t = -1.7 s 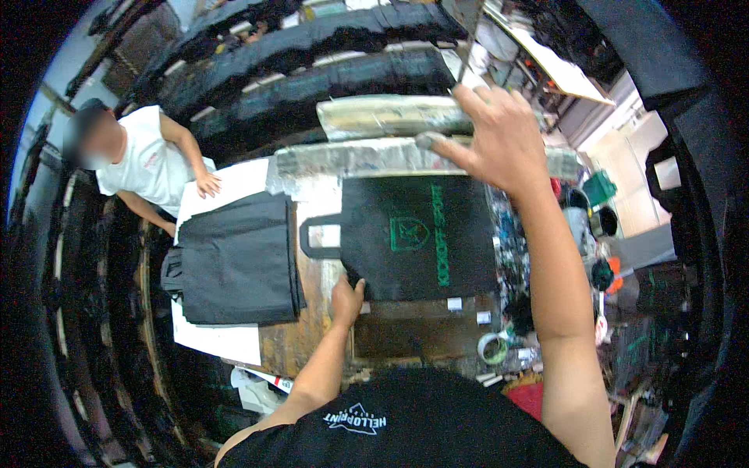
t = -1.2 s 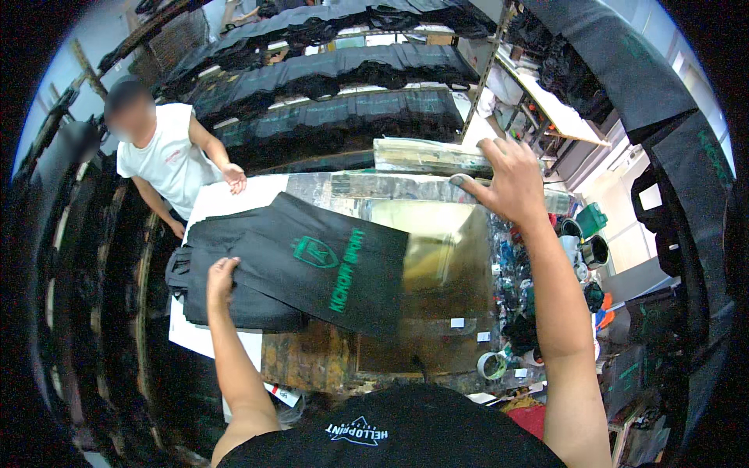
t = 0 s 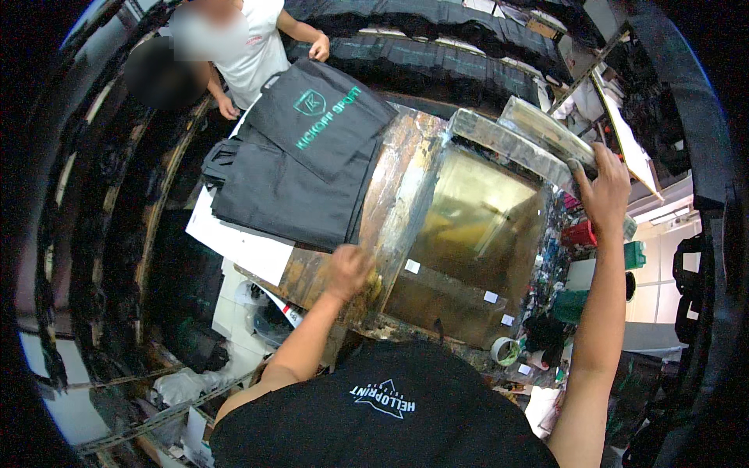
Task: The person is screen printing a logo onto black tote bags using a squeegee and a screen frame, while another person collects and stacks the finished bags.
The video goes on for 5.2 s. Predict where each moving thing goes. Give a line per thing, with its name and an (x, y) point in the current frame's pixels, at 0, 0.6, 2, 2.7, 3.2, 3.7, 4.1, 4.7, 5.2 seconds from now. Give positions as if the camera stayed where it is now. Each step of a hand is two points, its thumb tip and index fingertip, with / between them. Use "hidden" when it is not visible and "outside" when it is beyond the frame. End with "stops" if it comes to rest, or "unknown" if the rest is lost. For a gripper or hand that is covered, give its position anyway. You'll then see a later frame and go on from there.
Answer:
black tote bag: (293, 193) (291, 184) (477, 226) (477, 222) (405, 186) stops
screen printing frame with green ink: (515, 150) (524, 153) (518, 156) (521, 161) (494, 207) (484, 217) stops
wooden squeegee: (550, 132) (547, 133) (557, 128) (551, 132) (494, 232) (484, 230) (468, 258) (487, 182) (497, 155)
left hand: (372, 263)/(364, 251) (320, 219)/(314, 205) (483, 317)/(490, 276) (474, 286)/(459, 257) (387, 221)/(413, 226) (384, 242)/(392, 253) (383, 243)/(395, 252) (374, 249)/(387, 261) (406, 255)/(397, 277)
right hand: (573, 163)/(595, 146) (567, 159)/(589, 145) (569, 139)/(591, 148) (568, 158)/(589, 148) (511, 259)/(527, 234) (507, 258)/(517, 232) (496, 277)/(497, 259) (510, 194)/(508, 180) (518, 168)/(518, 156)

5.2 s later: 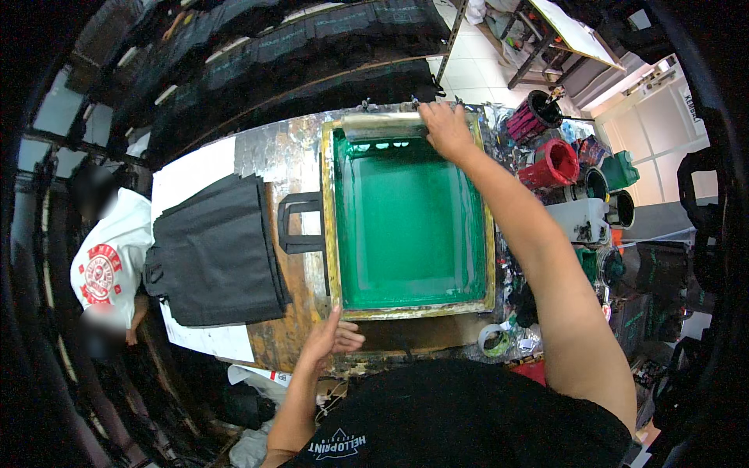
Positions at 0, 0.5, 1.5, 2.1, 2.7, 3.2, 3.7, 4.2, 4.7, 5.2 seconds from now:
black tote bag: (301, 222) (301, 222) (301, 222) (301, 222) (301, 222) (403, 223) (266, 220) (199, 221) stops
black tote bag: (219, 252) (219, 252) (219, 252) (219, 252) (219, 252) (219, 252) (219, 252) (219, 252) (220, 258) (261, 245)
screen printing frame with green ink: (410, 213) (410, 213) (410, 213) (410, 208) (422, 181) (419, 171) (429, 165) (431, 158) (430, 146) (429, 137)
wooden squeegee: (396, 123) (392, 127) (407, 281) (408, 286) (404, 197) (384, 149) (398, 150) (400, 157) (394, 140) (393, 113)
left hand: (334, 303)/(345, 315) (395, 138)/(365, 131) (407, 292)/(379, 284) (358, 312)/(332, 284) (333, 255)/(279, 231) (333, 263)/(324, 255) (186, 255)/(187, 253) (278, 320)/(280, 317) (258, 292)/(242, 280) (308, 269)/(307, 253)
right hand: (429, 124)/(422, 110) (423, 131)/(414, 116) (438, 283)/(433, 271) (431, 298)/(427, 281) (434, 218)/(473, 178) (417, 158)/(468, 127) (425, 159)/(474, 130) (428, 168)/(472, 137) (434, 144)/(479, 121) (437, 117)/(483, 95)

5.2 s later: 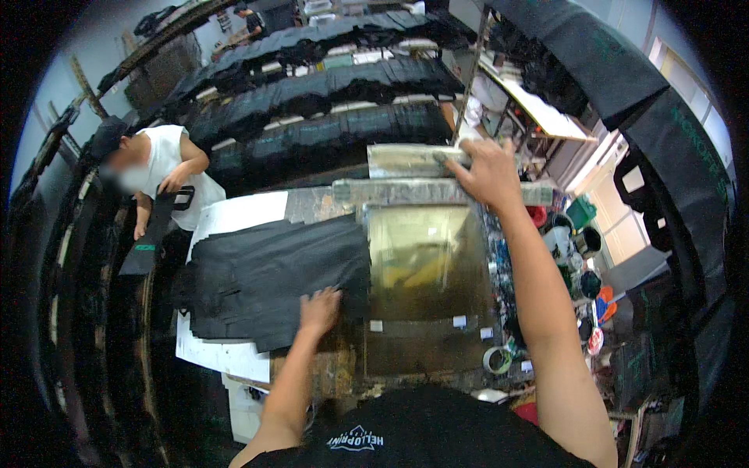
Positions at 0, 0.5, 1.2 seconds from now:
black tote bag: (298, 278) (407, 257) (425, 268)
left hand: (338, 299)/(337, 290) (433, 335)/(422, 297) (448, 337)/(431, 300)
right hand: (445, 161)/(466, 153) (437, 154)/(464, 150) (436, 142)/(465, 149)

